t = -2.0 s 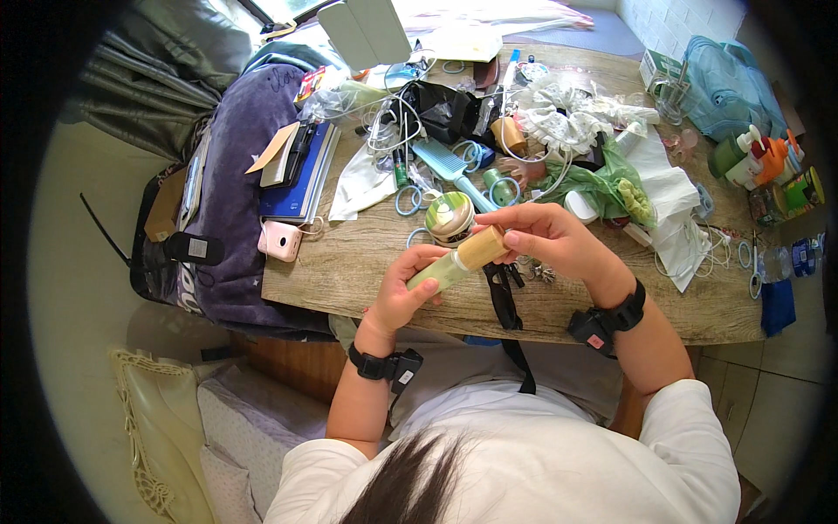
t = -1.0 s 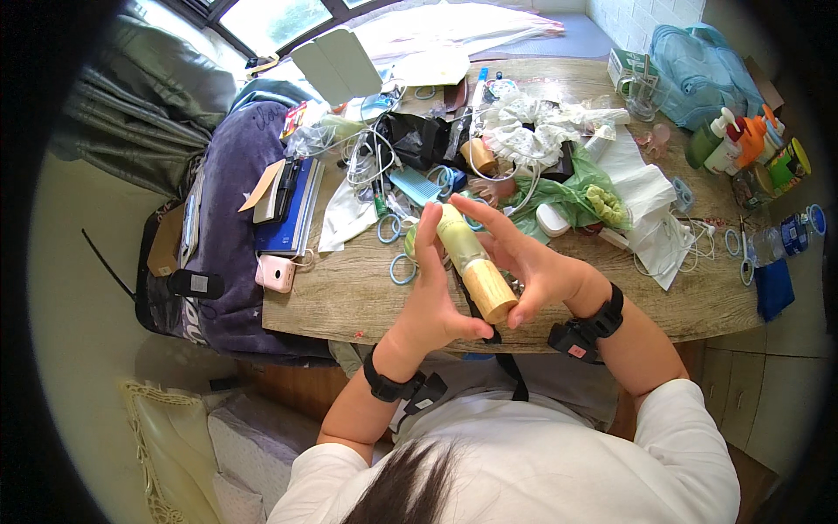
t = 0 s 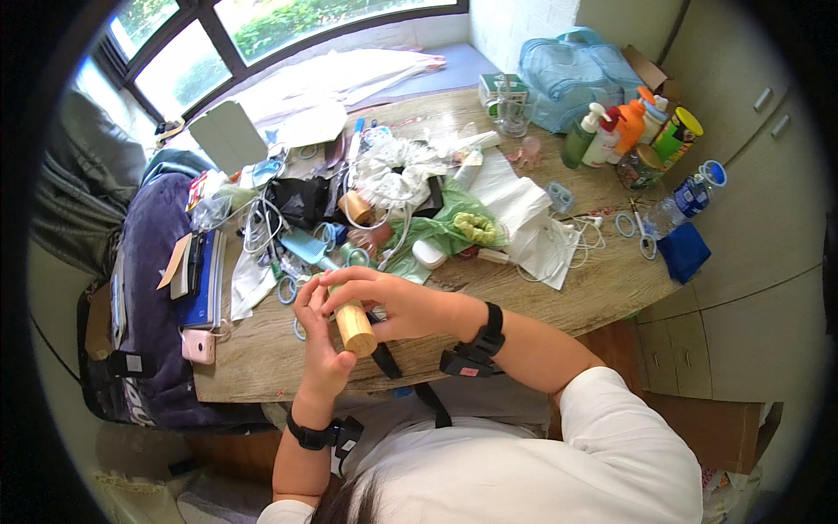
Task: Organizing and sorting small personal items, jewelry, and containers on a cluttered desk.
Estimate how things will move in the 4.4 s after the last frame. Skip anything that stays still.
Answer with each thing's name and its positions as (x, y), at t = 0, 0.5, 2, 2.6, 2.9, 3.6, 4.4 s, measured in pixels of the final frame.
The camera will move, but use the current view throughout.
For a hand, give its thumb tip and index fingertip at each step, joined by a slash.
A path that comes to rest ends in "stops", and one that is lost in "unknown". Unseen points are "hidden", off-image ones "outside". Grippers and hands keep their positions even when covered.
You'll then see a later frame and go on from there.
short green bottle with wooden cap: (350, 317) (469, 186) (630, 166) stops
wooden bottle cap: (355, 207) (355, 207) (355, 207) (355, 207) (355, 207) (377, 188) (404, 167)
white satin scrunchie: (390, 177) (390, 177) (390, 177) (390, 177) (390, 177) (414, 165) hidden
left hand: (344, 359)/(314, 276) (289, 328)/(275, 289) (291, 316)/(283, 292) (306, 311)/(294, 289) (310, 312)/(296, 293) (319, 310)/(309, 294) (319, 313)/(312, 300)
right hand: (364, 357)/(323, 312) (457, 202)/(460, 169) (630, 169)/(647, 143) (600, 162)/(617, 121) (445, 207)/(441, 196) (357, 216)/(361, 193) (399, 163)/(390, 165)

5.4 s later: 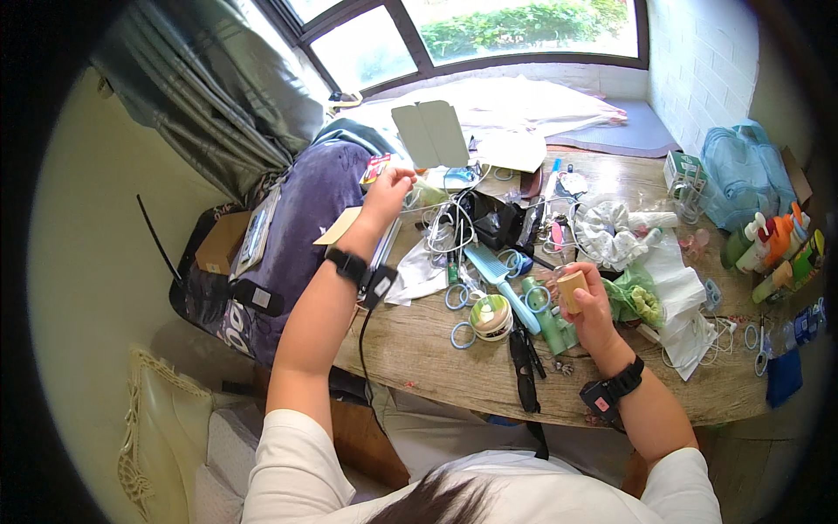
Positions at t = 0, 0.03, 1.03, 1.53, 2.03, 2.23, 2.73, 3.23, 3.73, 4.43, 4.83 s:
tall frosted green bottle: (427, 194) (427, 194) (413, 188) (392, 173) (439, 283) (461, 314) (493, 334) (493, 334) (493, 340) (501, 341) (503, 347)
wooden bottle cap: (572, 291) (572, 291) (564, 291) (569, 293) (561, 291) (560, 293) (551, 308) (544, 319) (545, 328) (553, 331) (555, 340)
left hand: (408, 182)/(413, 177) (409, 177)/(415, 174) (426, 190)/(426, 187) (405, 191)/(399, 185) (420, 306)/(424, 286) (428, 323)/(439, 307) (467, 341)/(472, 322) (461, 331)/(473, 322) (462, 335)/(473, 326) (474, 339)/(479, 330) (476, 341)/(481, 332)
right hand: (577, 290)/(569, 272) (575, 290)/(568, 272) (561, 297)/(556, 276) (565, 296)/(558, 273) (558, 296)/(558, 271) (559, 300)/(553, 273) (561, 315)/(548, 286) (558, 335)/(542, 312) (558, 338)/(546, 306) (563, 328)/(547, 307) (554, 327)/(543, 316)

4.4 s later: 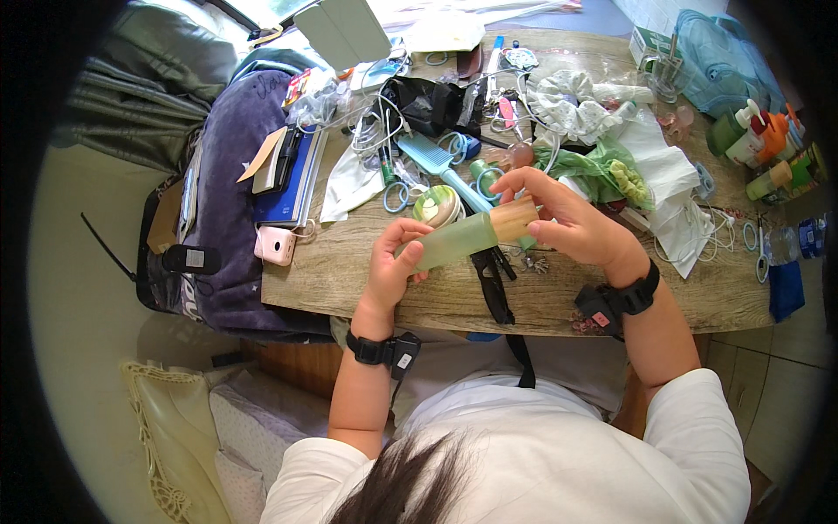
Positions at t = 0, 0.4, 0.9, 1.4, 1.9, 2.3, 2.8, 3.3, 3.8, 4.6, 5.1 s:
tall frosted green bottle: (453, 241) (457, 247) (455, 243) (451, 242) (446, 243) (445, 243) (446, 240) (450, 226) (451, 232) (533, 162) (747, 172)
wooden bottle cap: (513, 219) (520, 231) (516, 226) (511, 222) (510, 225) (507, 224) (508, 212) (517, 202) (517, 207) (626, 151) (777, 156)
left hand: (421, 244)/(428, 233) (423, 245)/(430, 234) (421, 243)/(430, 233) (415, 240)/(427, 232) (400, 226)/(427, 231) (397, 226)/(426, 232) (392, 232)/(425, 229) (386, 237)/(422, 221) (417, 254)/(427, 230) (405, 253)/(420, 217) (413, 243)/(430, 222)
right hand: (526, 214)/(503, 191) (516, 215)/(501, 205) (520, 221)/(506, 202) (517, 219)/(508, 205) (514, 233)/(501, 213) (510, 230)/(509, 221) (513, 199)/(511, 212) (525, 182)/(525, 192) (524, 180)/(522, 196) (612, 158)/(617, 143) (766, 155)/(779, 143)

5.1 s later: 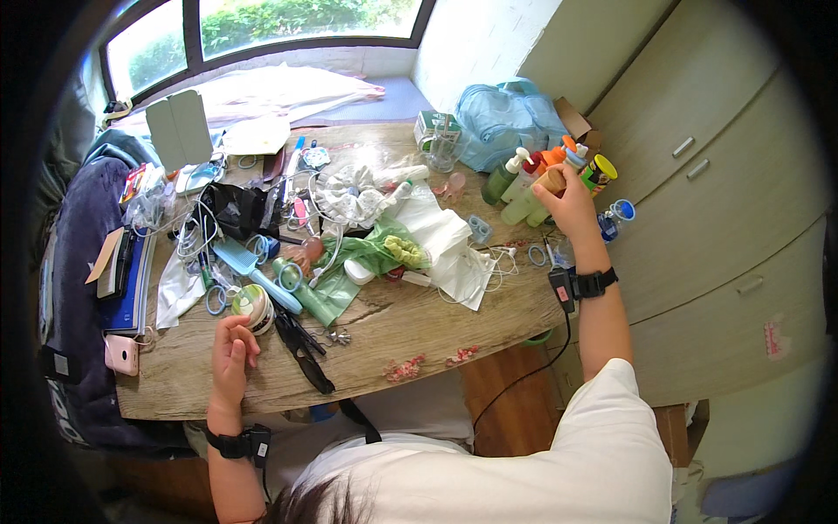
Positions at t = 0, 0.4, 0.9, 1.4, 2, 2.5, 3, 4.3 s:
tall frosted green bottle: (521, 207) (527, 204) (530, 200) (528, 202) (529, 200) stops
right hand: (537, 187)/(551, 172) (537, 183)/(549, 161) (543, 182)/(561, 160) (553, 202)/(558, 185) (544, 184)/(566, 169) (548, 176)/(563, 167) (549, 193)/(568, 186) (519, 205)/(539, 201)

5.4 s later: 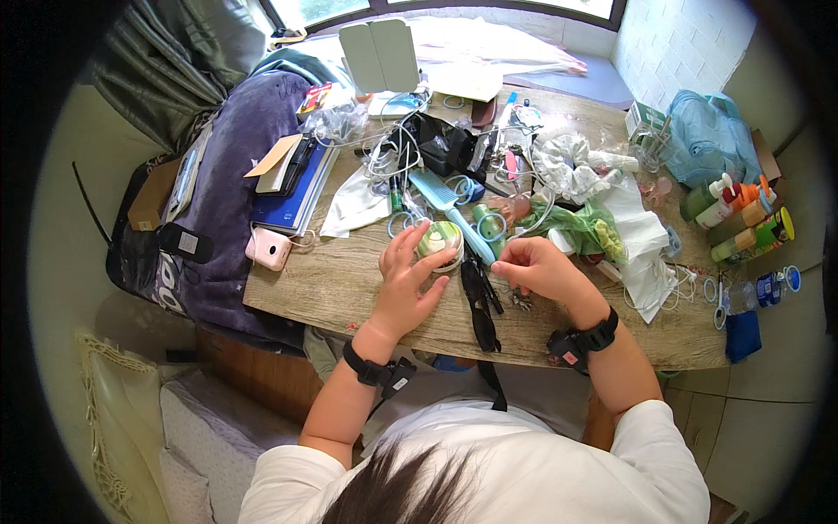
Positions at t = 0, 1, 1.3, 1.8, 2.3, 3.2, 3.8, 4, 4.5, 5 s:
black sunglasses: (479, 308) (443, 298) (352, 267) (352, 253) stops
thin black cosmetic pen: (491, 292) (490, 285) (489, 291) (489, 284) (488, 284) (495, 302) (501, 309) (497, 309) (500, 310) (497, 290)
left hand: (442, 277)/(447, 256) (442, 330)/(438, 312) (360, 290)/(355, 279) (363, 277)/(356, 259) (465, 314)/(474, 293) (473, 317)/(476, 304) (349, 177)/(352, 164) (350, 170)/(360, 148) (345, 167)/(348, 147) (349, 177)/(347, 165)
right hand: (497, 265)/(506, 273) (502, 294)/(501, 287) (500, 306)/(495, 296) (499, 317)/(497, 308) (502, 323)/(502, 314) (506, 340)/(502, 329) (504, 339)/(503, 330) (497, 336)/(500, 328) (496, 336)/(500, 325) (498, 313)/(497, 299)

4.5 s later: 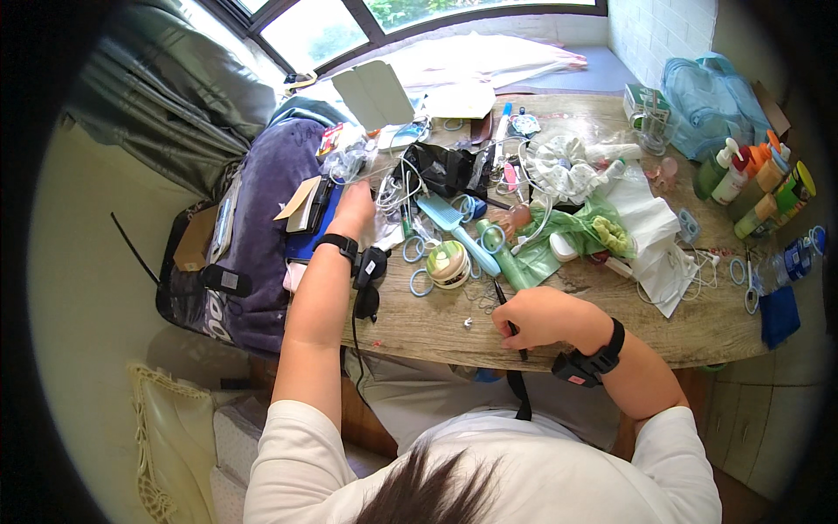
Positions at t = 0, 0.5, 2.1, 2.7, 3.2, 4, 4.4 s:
thin black cosmetic pen: (509, 318) (497, 299) (464, 295) (464, 296) (344, 247) (352, 231) (352, 231)
black pen cap: hidden (364, 204) (437, 265) (440, 270) (403, 243) (358, 211) (358, 211)
left hand: (366, 200)/(367, 181) (367, 210)/(365, 199) (473, 294)/(430, 245) (473, 298)/(433, 251) (349, 229)/(338, 224) (414, 264)/(415, 247) (480, 325)/(476, 309)
right hand: (510, 344)/(514, 333) (503, 321)/(501, 307) (484, 317)/(477, 284) (481, 319)/(471, 288) (487, 295)/(477, 257) (520, 293)/(523, 286) (542, 333)/(543, 317)

